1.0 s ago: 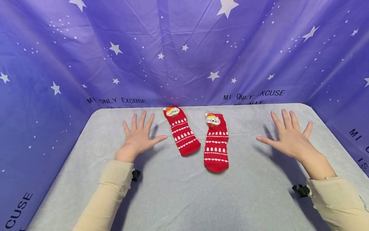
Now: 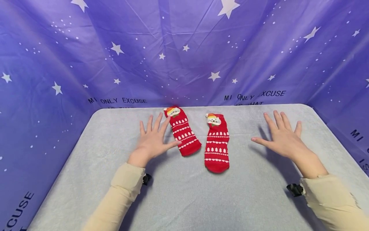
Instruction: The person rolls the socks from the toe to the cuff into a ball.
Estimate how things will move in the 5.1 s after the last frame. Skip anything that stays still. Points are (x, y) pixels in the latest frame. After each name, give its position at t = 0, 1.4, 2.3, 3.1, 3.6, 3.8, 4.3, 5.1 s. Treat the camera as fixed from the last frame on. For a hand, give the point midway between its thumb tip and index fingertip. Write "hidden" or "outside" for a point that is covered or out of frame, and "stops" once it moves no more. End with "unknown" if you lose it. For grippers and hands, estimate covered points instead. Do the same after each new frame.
red Christmas sock with cat face: (217, 143) (217, 143) (217, 143) (218, 144) (216, 143) (215, 143) (209, 143) (200, 135)
left hand: (177, 129) (209, 151) (210, 158) (215, 159) (215, 161) (210, 160) (202, 165) (192, 158)
right hand: (263, 125) (238, 122) (227, 120) (226, 117) (222, 116) (222, 114) (220, 110) (212, 101)

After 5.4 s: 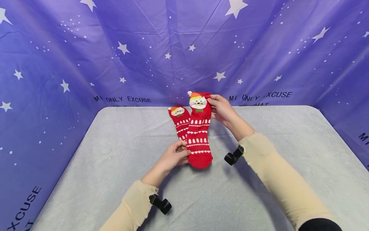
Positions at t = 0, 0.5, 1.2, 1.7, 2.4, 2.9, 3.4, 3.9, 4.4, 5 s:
red Christmas sock with cat face: (198, 131) (191, 120) (185, 126) (186, 128) (186, 130) (186, 130) (187, 130) (185, 129) (186, 128) (188, 132)
left hand: (192, 152) (185, 140) (186, 142) (186, 142) (180, 127) (177, 115) (184, 128) (191, 157) (191, 152) (188, 154)
right hand: (210, 98) (199, 90) (186, 100) (188, 106) (188, 117) (195, 147) (204, 154) (204, 151) stops

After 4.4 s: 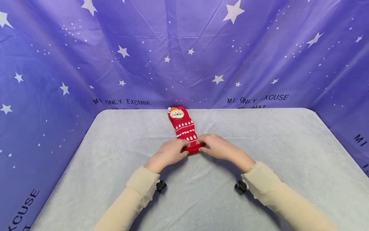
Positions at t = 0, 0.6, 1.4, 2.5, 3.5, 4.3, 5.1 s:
red Christmas sock with cat face: (185, 130) (187, 134) (186, 134) (186, 133) (186, 139) (187, 138) (187, 135)
left hand: (190, 154) (187, 156) (188, 158) (185, 157) (180, 160) (182, 162) (181, 152)
right hand: (201, 151) (202, 152) (202, 153) (203, 154) (202, 157) (200, 160) (200, 150)

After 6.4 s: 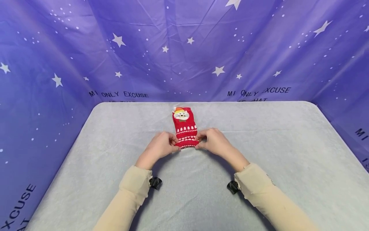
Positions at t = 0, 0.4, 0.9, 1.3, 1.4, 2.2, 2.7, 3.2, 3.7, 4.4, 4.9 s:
left hand: (181, 148) (180, 148) (179, 151) (181, 148) (181, 147) (179, 143) (181, 147) (180, 143) (180, 136) (179, 132) (181, 136)
right hand: (198, 145) (199, 144) (199, 149) (200, 145) (200, 143) (199, 141) (197, 146) (198, 143) (198, 135) (199, 131) (198, 136)

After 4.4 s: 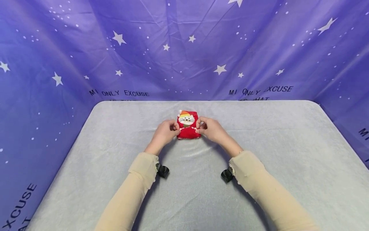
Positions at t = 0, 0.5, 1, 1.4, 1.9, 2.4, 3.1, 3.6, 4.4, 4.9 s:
red Christmas sock with cat face: (188, 125) (188, 126) (188, 124) (187, 123) (187, 121) (188, 126) (190, 134) (191, 132) (190, 128) (188, 126)
left hand: (180, 132) (182, 135) (182, 132) (182, 130) (181, 125) (182, 130) (181, 137) (186, 132) (185, 126) (184, 124)
right hand: (200, 130) (199, 135) (199, 131) (200, 128) (199, 123) (201, 129) (199, 134) (200, 134) (199, 126) (195, 125)

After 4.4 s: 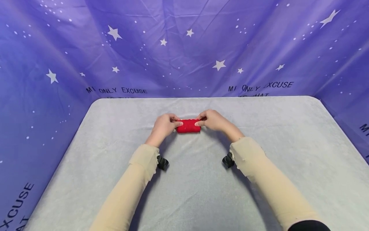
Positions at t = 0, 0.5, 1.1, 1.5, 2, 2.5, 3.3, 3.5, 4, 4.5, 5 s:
red Christmas sock with cat face: (189, 126) (187, 124) (190, 122) (196, 131) (197, 134) (197, 134) (196, 134) stops
left hand: (184, 123) (182, 121) (190, 120) (201, 130) (199, 131) (199, 126) (197, 125) (196, 125) (192, 129) (197, 131) (194, 130)
right hand: (198, 123) (194, 123) (196, 123) (203, 129) (208, 127) (209, 128) (207, 128) (205, 130) (204, 130) (204, 128) (201, 131)

